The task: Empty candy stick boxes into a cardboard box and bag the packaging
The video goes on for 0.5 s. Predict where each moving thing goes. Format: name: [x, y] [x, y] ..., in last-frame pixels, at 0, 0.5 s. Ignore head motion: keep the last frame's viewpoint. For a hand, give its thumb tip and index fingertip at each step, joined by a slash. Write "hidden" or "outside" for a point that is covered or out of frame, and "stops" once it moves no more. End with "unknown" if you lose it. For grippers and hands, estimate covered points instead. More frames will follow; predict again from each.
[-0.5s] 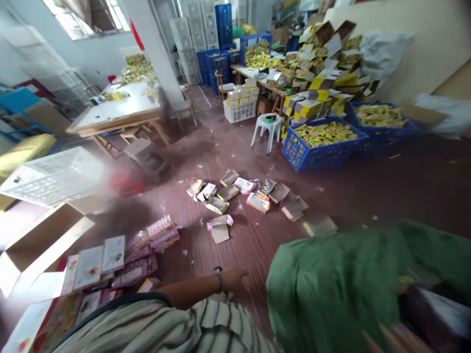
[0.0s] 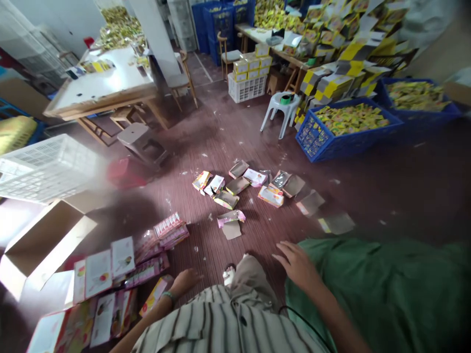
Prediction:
right hand: [277, 253]/[274, 246] [240, 215]/[239, 212]

